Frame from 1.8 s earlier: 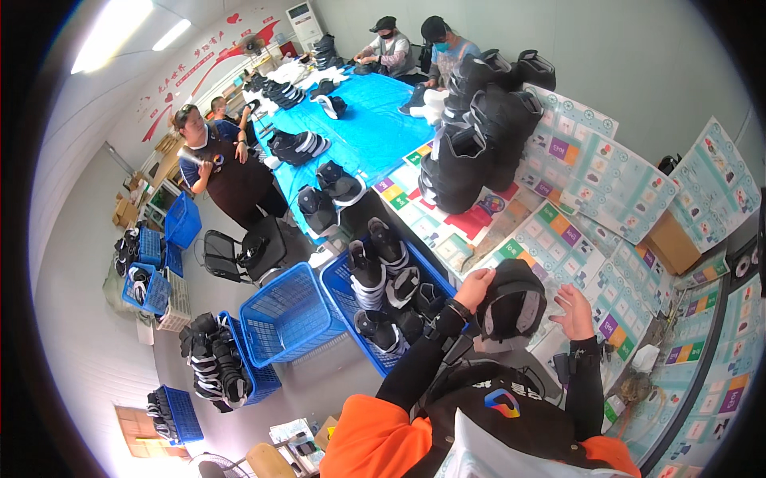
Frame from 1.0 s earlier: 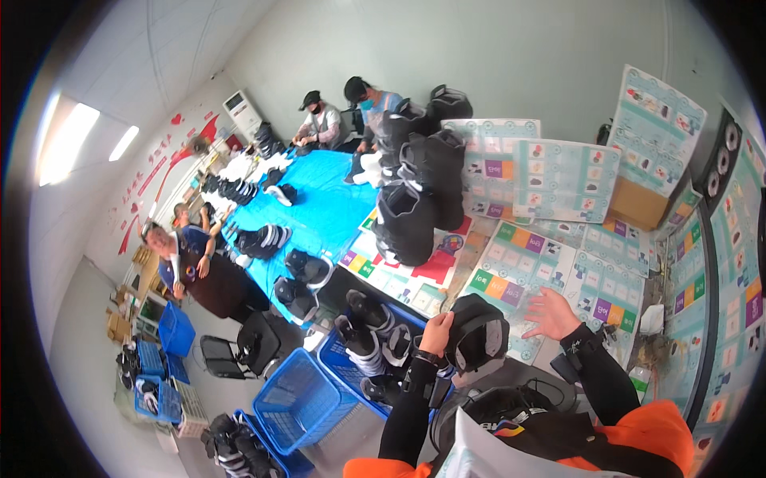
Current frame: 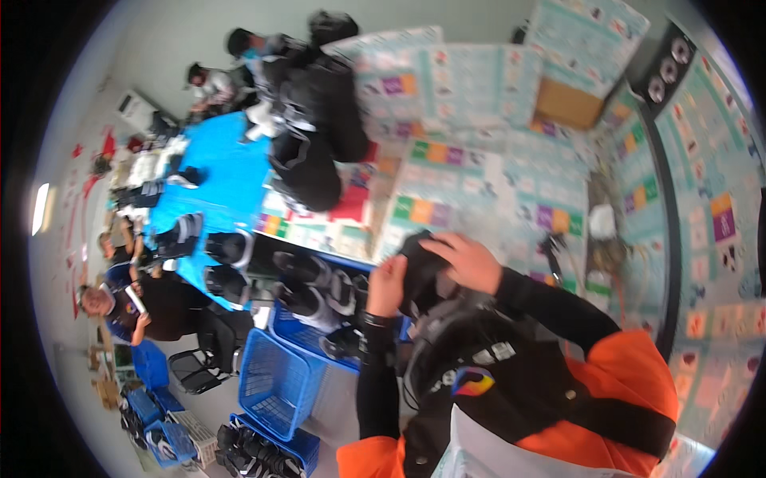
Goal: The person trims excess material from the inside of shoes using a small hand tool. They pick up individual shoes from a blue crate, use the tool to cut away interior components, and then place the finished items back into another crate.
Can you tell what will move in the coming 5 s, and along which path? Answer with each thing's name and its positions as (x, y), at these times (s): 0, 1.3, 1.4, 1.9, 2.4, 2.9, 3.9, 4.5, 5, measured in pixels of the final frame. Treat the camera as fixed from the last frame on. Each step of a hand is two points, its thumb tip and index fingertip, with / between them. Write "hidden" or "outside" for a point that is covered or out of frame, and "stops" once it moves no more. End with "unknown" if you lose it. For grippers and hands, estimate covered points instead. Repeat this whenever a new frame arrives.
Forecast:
black and grey shoe upper: (426, 272) (494, 233) (502, 235) (485, 233) (489, 222) (480, 227) (494, 220) stops
small red-handled tool with hoses: (552, 253) (552, 253) (552, 253) (553, 247) (546, 241) (538, 239) (545, 253) stops
left hand: (402, 260)/(407, 263) (464, 226)/(475, 228) (470, 226)/(476, 232) (458, 222)/(462, 227) (477, 225)/(465, 219) (460, 223)/(452, 218) (464, 254)/(455, 229) (379, 339)/(350, 299) (325, 360)/(304, 339)
right hand: (447, 268)/(427, 243) (503, 265)/(498, 272) (504, 268)/(499, 276) (548, 257)/(553, 251) (548, 256)/(553, 251) (543, 248)/(538, 244) (563, 221)/(550, 199) (632, 391)/(612, 380) (579, 464)/(514, 470)

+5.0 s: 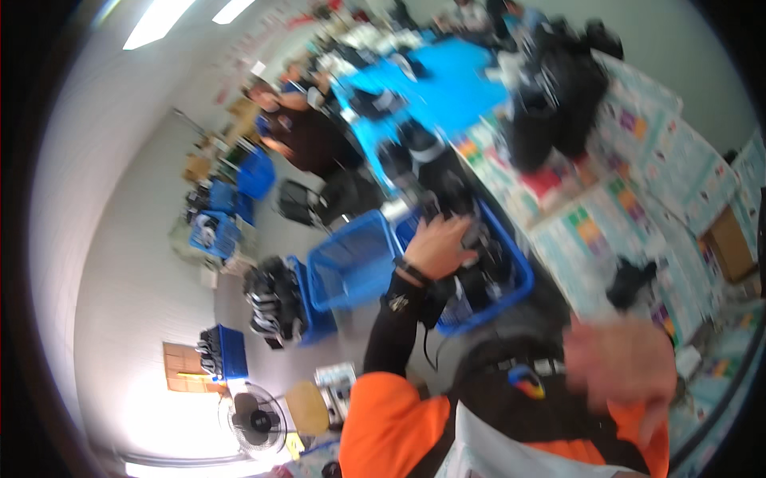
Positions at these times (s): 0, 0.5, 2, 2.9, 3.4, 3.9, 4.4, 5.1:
black and grey shoe upper: (631, 282) (631, 282) (631, 282) (631, 282) (631, 282) (631, 282) (631, 282) (626, 299)
left hand: (476, 253)/(475, 226) (560, 296)/(597, 263) (408, 256)/(446, 257) (487, 295)/(494, 291) (507, 287)/(512, 284) (545, 290)/(547, 292) (603, 277)/(607, 270) (622, 294)/(618, 291)
right hand: (641, 430)/(588, 411) (608, 307)/(621, 296) (670, 232)/(633, 227) (524, 350)/(494, 331) (630, 296)/(587, 295) (627, 345)/(636, 341) (628, 372)/(641, 371) (647, 372)/(648, 367)

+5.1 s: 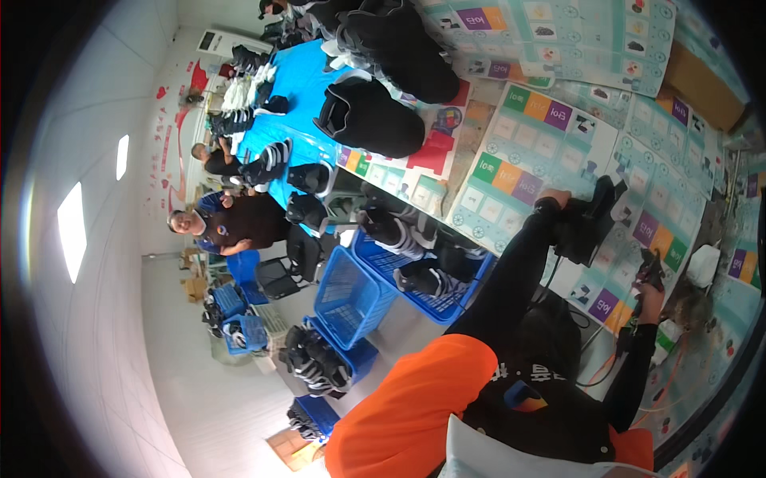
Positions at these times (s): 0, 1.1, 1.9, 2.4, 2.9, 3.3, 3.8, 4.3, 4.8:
black and grey shoe upper: (588, 223) (609, 219) (670, 211) (593, 190) (593, 204) (585, 211) (582, 223) (570, 224) (575, 213)
small red-handled tool with hoses: (650, 270) (664, 295) (662, 282) (648, 290) (641, 267) (627, 270) (630, 279) (614, 282) (641, 283)
left hand: (584, 213)/(580, 209) (575, 181)/(578, 184) (651, 311)/(665, 299) (576, 171)/(570, 172) (576, 180)/(562, 163) (561, 184)/(557, 170) (559, 197)/(553, 179) (564, 193)/(565, 198) (569, 172)/(565, 175)
right hand: (651, 291)/(653, 282) (643, 300)/(644, 294) (646, 299)/(648, 287) (628, 299)/(631, 296) (625, 276)/(626, 273) (614, 282)/(613, 274) (615, 288)/(614, 281) (606, 298)/(605, 289) (623, 298)/(625, 282)

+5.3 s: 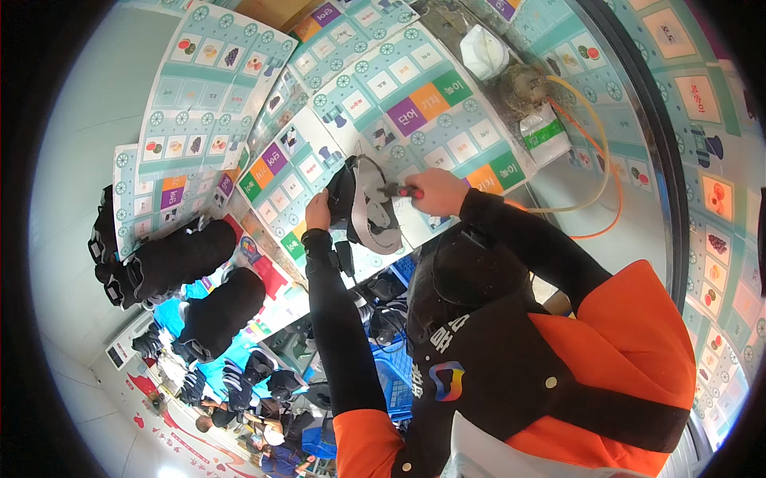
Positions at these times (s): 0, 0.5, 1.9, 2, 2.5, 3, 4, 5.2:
black and grey shoe upper: (364, 204) (369, 212) (370, 228) (372, 227) (366, 224) (369, 212) (371, 208) (332, 162)
small red-handled tool with hoses: (402, 191) (413, 185) (408, 213) (412, 202) (416, 185) (435, 159) (417, 186) (414, 176)
left hand: (326, 189)/(328, 196) (329, 201)/(331, 204) (335, 217)/(338, 221) (334, 216)/(337, 221) (333, 212)/(337, 218) (366, 219)/(355, 214) (378, 165)/(367, 171) (367, 167)/(360, 154)
right hand: (417, 196)/(416, 193) (424, 193)/(424, 191) (425, 222)/(429, 219) (427, 216)/(429, 213) (430, 200)/(430, 192) (453, 176)/(438, 169) (432, 191)/(428, 185) (429, 186)/(424, 177)

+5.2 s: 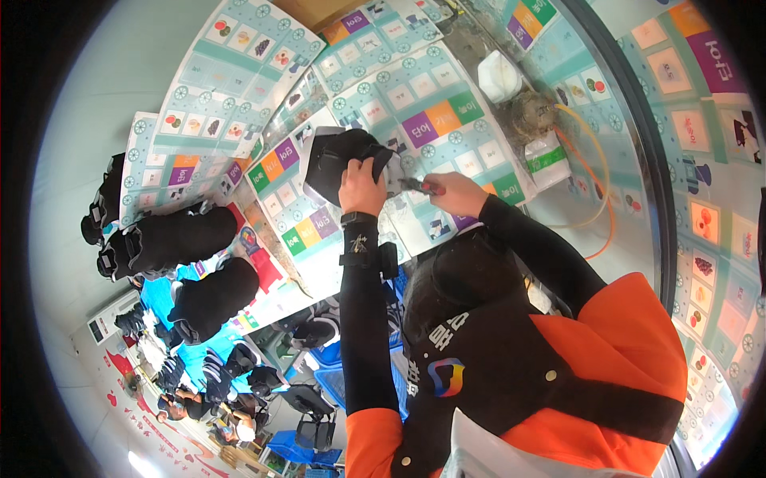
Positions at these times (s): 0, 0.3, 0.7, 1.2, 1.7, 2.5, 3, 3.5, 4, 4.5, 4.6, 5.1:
black and grey shoe upper: (345, 164) (345, 166) (352, 182) (358, 199) (355, 202) (343, 236) (324, 260) (324, 265) (335, 256) (326, 247) (330, 246) (337, 220)
small red-handled tool with hoses: (420, 186) (424, 182) (423, 181) (422, 194) (419, 205) (462, 172) (462, 172) (462, 172) (462, 172) (462, 172) (462, 172) (455, 158)
left hand: (376, 173)/(370, 160) (381, 171)/(372, 162) (374, 196)/(368, 184) (384, 221)/(373, 215) (381, 224)/(372, 219) (313, 285)/(305, 273) (297, 298)/(292, 283) (289, 296)/(285, 280) (292, 294)/(286, 278) (289, 285)/(291, 275) (290, 281)/(293, 273) (304, 238)/(309, 237)
right hand: (433, 197)/(428, 189) (435, 188)/(434, 184) (435, 190)/(437, 190) (436, 202)/(436, 202) (437, 216)/(439, 215) (389, 223)/(392, 191) (351, 221)/(361, 211) (329, 227)/(344, 216) (339, 210)/(358, 205) (376, 247)/(352, 210) (402, 218)/(384, 190) (463, 172)/(461, 152)

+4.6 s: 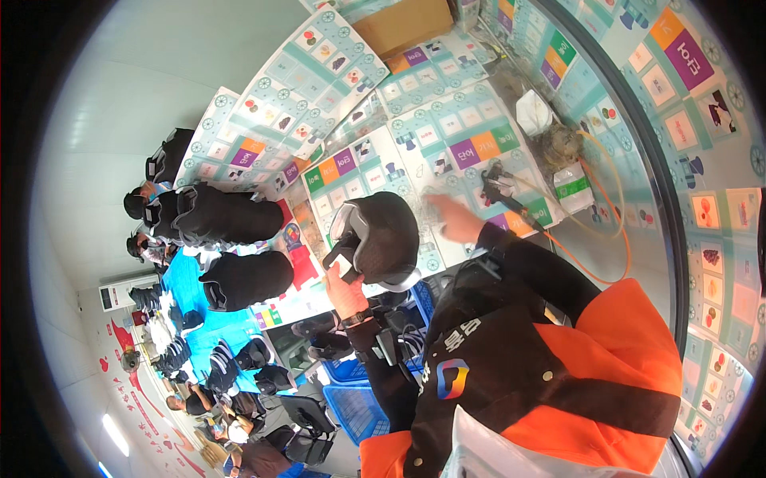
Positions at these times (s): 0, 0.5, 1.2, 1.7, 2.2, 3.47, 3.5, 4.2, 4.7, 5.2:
black and grey shoe upper: (376, 239) (384, 222) (390, 212) (390, 207) (398, 191) (396, 183) (396, 183) (406, 190) (403, 205) (385, 249)
small red-handled tool with hoses: (499, 190) (494, 181) (462, 194) (473, 195) (491, 178) (488, 173) (489, 173) (493, 166) (494, 185) (500, 173)
left hand: (333, 264)/(336, 258) (351, 232)/(355, 234) (361, 220)/(365, 222) (362, 215)/(366, 215) (360, 200)/(365, 200) (363, 183)/(364, 179) (363, 183)/(365, 179) (376, 191)/(376, 189) (367, 200)/(372, 197) (368, 295)/(360, 280)
right hand: (444, 223)/(431, 197) (500, 196)/(499, 178) (466, 210)/(461, 202) (483, 204)/(476, 195) (499, 188)/(493, 180) (501, 190)/(493, 183) (501, 187)/(493, 180) (505, 181)/(497, 174) (505, 197)/(498, 190) (497, 188)/(491, 175)

